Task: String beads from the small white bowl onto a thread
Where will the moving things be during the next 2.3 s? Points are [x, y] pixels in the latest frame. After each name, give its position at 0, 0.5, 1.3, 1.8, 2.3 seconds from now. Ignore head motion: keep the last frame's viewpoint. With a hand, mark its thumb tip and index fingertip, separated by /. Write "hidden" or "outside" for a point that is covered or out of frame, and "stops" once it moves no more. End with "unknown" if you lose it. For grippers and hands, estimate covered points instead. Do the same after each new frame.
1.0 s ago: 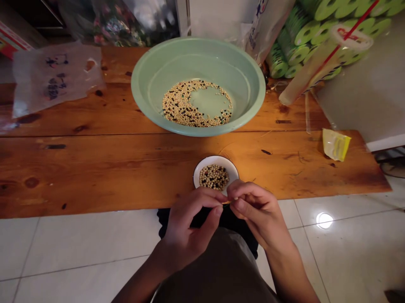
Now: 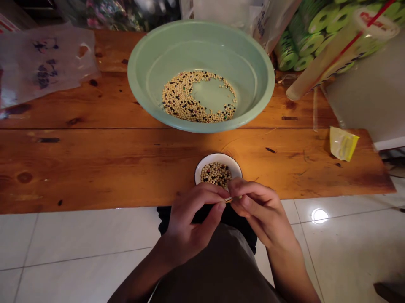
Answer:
thin beading thread: [228, 199] [228, 204] [231, 209] [228, 210] [232, 189]
left hand: [220, 207]/[229, 207] [220, 211]/[229, 211] [219, 216]/[228, 217] [222, 215]/[228, 218] [219, 195]/[226, 188]
right hand: [241, 198]/[238, 196] [243, 202]/[239, 199] [241, 205]/[233, 207] [235, 212]/[223, 205] [237, 192]/[234, 195]

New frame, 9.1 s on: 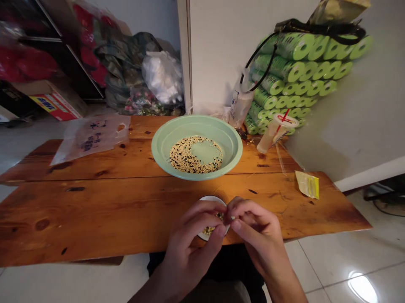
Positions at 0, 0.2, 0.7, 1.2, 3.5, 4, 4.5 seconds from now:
green plastic basin: [197, 147] [197, 147] [197, 147] [197, 147] [200, 151] [203, 155] [199, 155]
thin beading thread: [229, 221] [225, 218] [220, 219] [217, 216] hidden hidden hidden
left hand: [221, 225]/[230, 234] [219, 224]/[228, 230] [213, 221]/[220, 229] [218, 221]/[220, 218] [160, 128]/[166, 135] [168, 136]/[167, 138] [167, 137]/[166, 141]
right hand: [230, 222]/[233, 220] [227, 224]/[227, 219] [221, 222]/[220, 221] [222, 218]/[215, 217] [208, 133]/[207, 133] unknown

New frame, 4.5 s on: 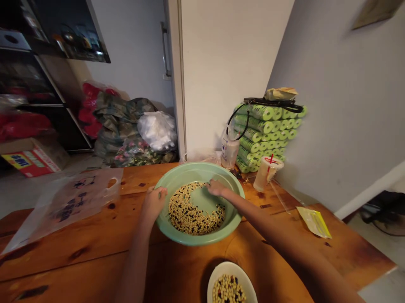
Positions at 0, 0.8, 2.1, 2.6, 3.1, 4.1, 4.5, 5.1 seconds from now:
left hand: [167, 190]/[165, 194] [165, 192]/[165, 198] [167, 195]/[166, 202] [172, 195]/[170, 198] [170, 197]/[168, 202] [166, 201]/[162, 206] [165, 202]/[161, 207] [164, 204]/[159, 210]
right hand: [207, 184]/[209, 179] [240, 190]/[241, 184] outside [231, 212]/[224, 208] [225, 212]/[221, 215] [225, 220]/[227, 225] [226, 222]/[227, 226] [227, 227]/[226, 230]

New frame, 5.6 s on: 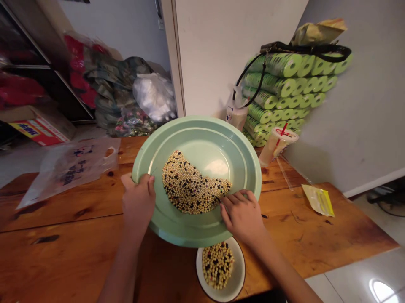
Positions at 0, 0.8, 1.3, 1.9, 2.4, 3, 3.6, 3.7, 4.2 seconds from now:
left hand: [153, 179]/[150, 182] [156, 175]/[152, 179] [161, 168]/[160, 174] [165, 170]/[159, 172] [162, 166]/[163, 172] stops
right hand: [222, 204]/[221, 206] [222, 200]/[222, 204] [218, 186]/[222, 191] [194, 191]/[193, 175] [172, 198]/[169, 184] [179, 182]/[175, 172] [182, 177]/[178, 168] [182, 176]/[178, 167] [179, 176]/[183, 165]

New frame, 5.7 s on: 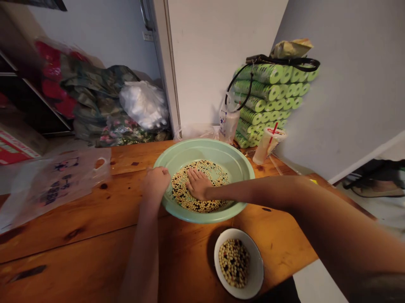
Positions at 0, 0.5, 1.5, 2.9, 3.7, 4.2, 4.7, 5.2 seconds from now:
right hand: [186, 187]/[185, 177] [194, 176]/[196, 166] [187, 177]/[191, 168] [177, 182]/[178, 172] [193, 177]/[194, 168] [179, 185]/[177, 174] [198, 197]/[188, 189] [190, 187]/[183, 179]

